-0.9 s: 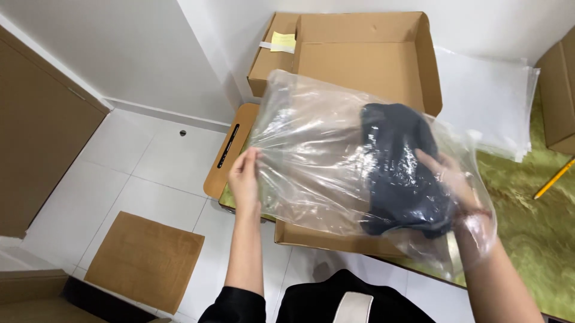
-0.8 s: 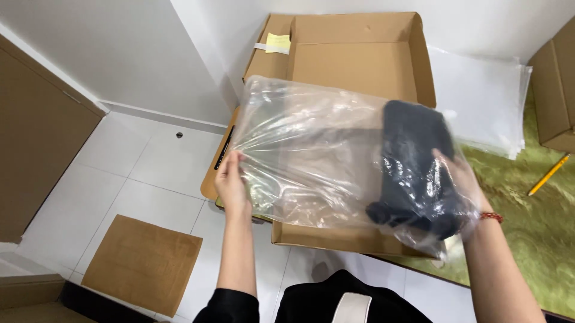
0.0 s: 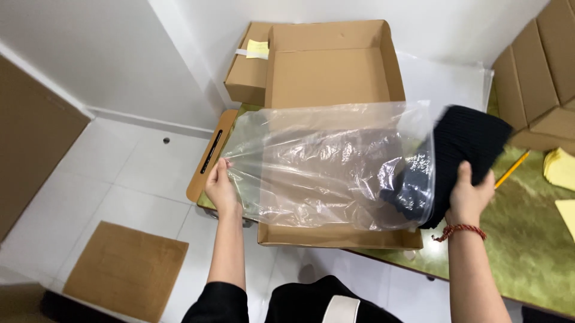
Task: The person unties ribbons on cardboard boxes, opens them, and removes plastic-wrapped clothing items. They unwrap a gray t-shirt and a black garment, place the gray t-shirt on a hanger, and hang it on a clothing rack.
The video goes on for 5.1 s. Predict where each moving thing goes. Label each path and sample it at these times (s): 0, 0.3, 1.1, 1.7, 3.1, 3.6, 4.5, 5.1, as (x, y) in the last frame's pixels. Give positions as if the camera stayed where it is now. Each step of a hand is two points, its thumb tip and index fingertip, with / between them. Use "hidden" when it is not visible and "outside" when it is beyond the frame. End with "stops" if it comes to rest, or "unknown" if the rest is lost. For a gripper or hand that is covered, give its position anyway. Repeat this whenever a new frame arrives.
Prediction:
clear plastic bag: (331, 166) (329, 184) (329, 184) (329, 184) hidden hidden hidden hidden
black knit garment: (454, 161) (481, 162) outside outside outside outside outside outside
left hand: (221, 160)/(228, 159) (238, 158)/(212, 154) outside outside outside outside outside outside
right hand: (465, 163)/(473, 162) (496, 165)/(504, 160) outside outside outside outside outside outside

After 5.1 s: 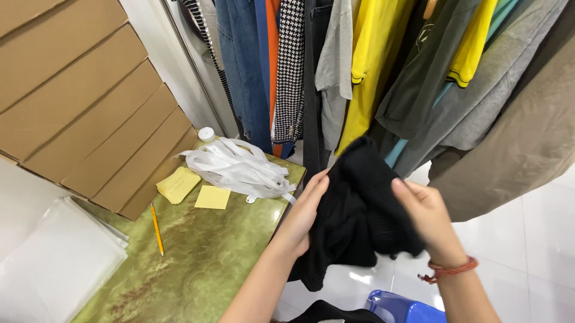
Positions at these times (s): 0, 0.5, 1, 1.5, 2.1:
black knit garment: (358, 214) (380, 218) (410, 185) (404, 134) (402, 40)
left hand: (326, 176)/(333, 169) (337, 190)/(321, 184) (414, 197)/(404, 169) (394, 93)/(399, 88) (411, 6)/(416, 19)
right hand: (402, 190)/(391, 192) (394, 174)/(376, 177) (430, 172)/(415, 152) (512, 70)/(497, 50) outside

